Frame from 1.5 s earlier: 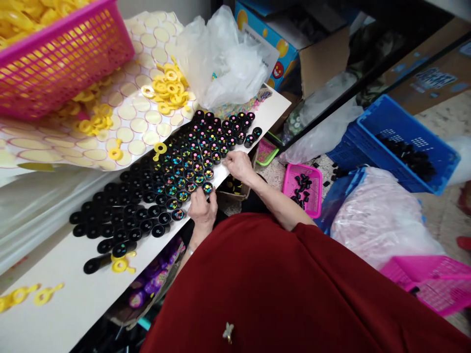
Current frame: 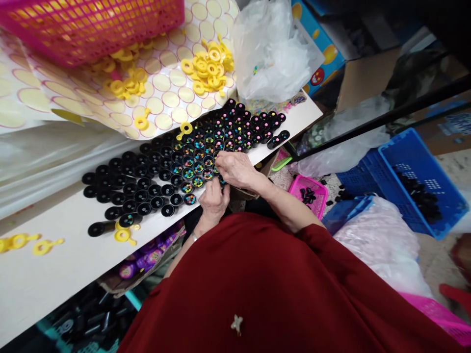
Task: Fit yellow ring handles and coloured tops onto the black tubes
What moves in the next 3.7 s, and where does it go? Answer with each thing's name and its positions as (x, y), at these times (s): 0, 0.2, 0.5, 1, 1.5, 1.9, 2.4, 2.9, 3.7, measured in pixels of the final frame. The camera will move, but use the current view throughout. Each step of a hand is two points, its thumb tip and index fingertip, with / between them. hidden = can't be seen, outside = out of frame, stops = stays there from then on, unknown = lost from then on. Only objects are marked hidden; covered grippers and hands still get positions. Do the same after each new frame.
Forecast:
right hand: (220, 165)/(219, 172) (218, 165)/(219, 172) (230, 152)/(230, 158) (287, 111)/(283, 113) (298, 112)/(293, 115) (209, 160)/(212, 165) stops

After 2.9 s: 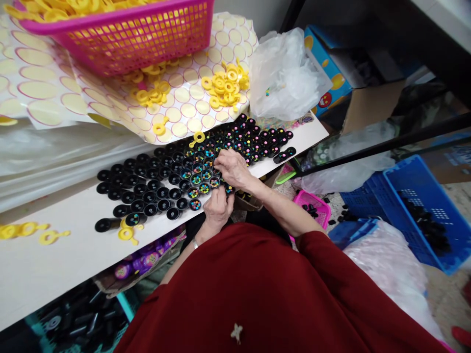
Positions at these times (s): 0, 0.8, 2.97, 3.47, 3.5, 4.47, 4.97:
right hand: (215, 164)/(215, 169) (216, 166)/(216, 172) (323, 161)/(325, 164) (315, 204)/(303, 202) (316, 206)/(302, 204) (265, 226)/(269, 221) (247, 176)/(244, 180)

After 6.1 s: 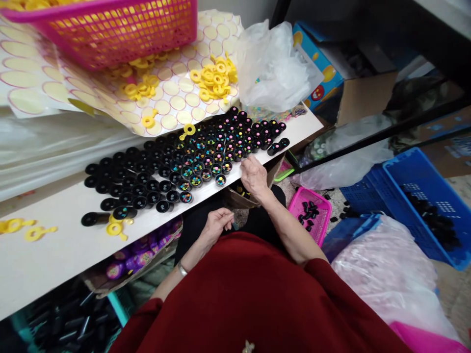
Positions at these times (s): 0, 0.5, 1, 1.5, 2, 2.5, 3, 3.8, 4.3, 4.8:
left hand: (234, 213)/(233, 220) (236, 211)/(233, 217) (238, 211)/(234, 216) (238, 211)/(234, 216) (236, 210)/(234, 216) (235, 210)/(233, 216) (235, 210)/(232, 216) (235, 210)/(233, 216) (224, 207)/(224, 209) (217, 207)/(218, 208)
right hand: (243, 164)/(238, 168) (245, 163)/(241, 161) (246, 163)/(243, 166) (248, 160)/(245, 163) (250, 158)/(246, 163) (225, 165)/(222, 169) (207, 171)/(207, 177) (203, 171)/(205, 177) (220, 209)/(220, 211) (218, 208)/(220, 212)

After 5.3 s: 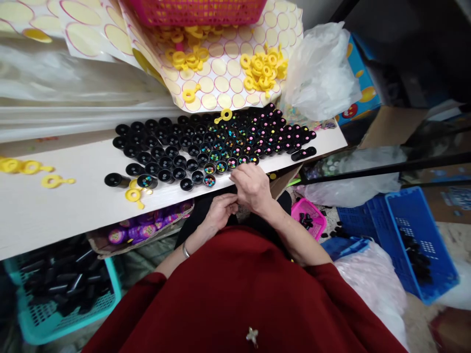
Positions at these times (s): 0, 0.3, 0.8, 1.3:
left hand: (238, 198)/(239, 200) (245, 204)/(245, 206) stops
right hand: (233, 176)/(232, 180) (227, 165)/(225, 170) (224, 164)/(221, 170) (222, 165)/(222, 168)

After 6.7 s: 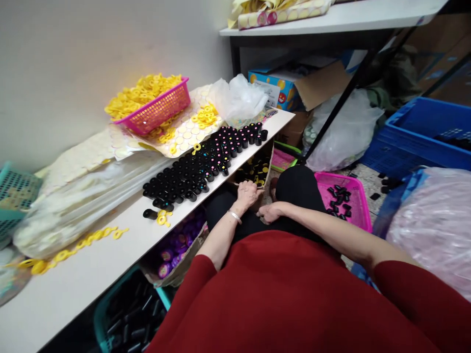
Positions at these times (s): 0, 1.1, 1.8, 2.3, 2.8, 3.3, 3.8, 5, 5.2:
yellow ring handle: (197, 148) (195, 142) (232, 169) (224, 166) (224, 169) (225, 170) (225, 171) (266, 171) (272, 171)
black tube with coloured beads: (225, 172) (225, 172) (225, 172) (227, 174) (227, 176) (228, 178) (229, 180) (265, 181) (270, 181)
left hand: (265, 189)/(255, 190) (198, 141)/(194, 144) (230, 163)/(229, 170) (220, 165)/(227, 172) (221, 164)/(227, 173) (221, 166)/(228, 175) (222, 167)/(228, 177) (271, 175)/(267, 172) (278, 175)/(274, 170)

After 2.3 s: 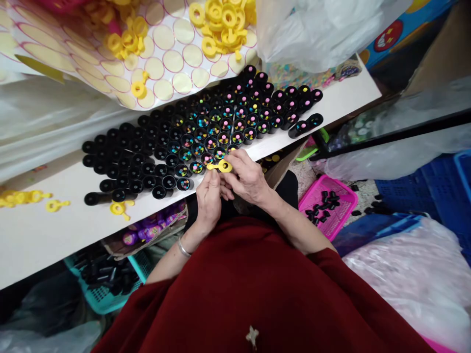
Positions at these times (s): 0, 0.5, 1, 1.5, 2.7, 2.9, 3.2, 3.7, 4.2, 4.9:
yellow ring handle: (222, 167) (221, 170) (222, 171) (222, 172) (282, 203) (290, 206) (291, 215) (288, 225) (277, 223) (258, 190)
black tube with coloured beads: (224, 172) (223, 175) (223, 177) (224, 178) (272, 204) (277, 206) (278, 213) (278, 223) hidden hidden
left hand: (216, 171)/(225, 176) (219, 167)/(223, 179) (218, 167)/(224, 180) (219, 167)/(224, 184) (285, 211)/(282, 202) (294, 216)/(294, 202) (295, 232)/(298, 213) (289, 238)/(290, 221) (281, 233)/(281, 219) (256, 196)/(262, 185)
right hand: (224, 170)/(218, 160) (222, 174)/(215, 165) (225, 168)/(222, 169) unknown

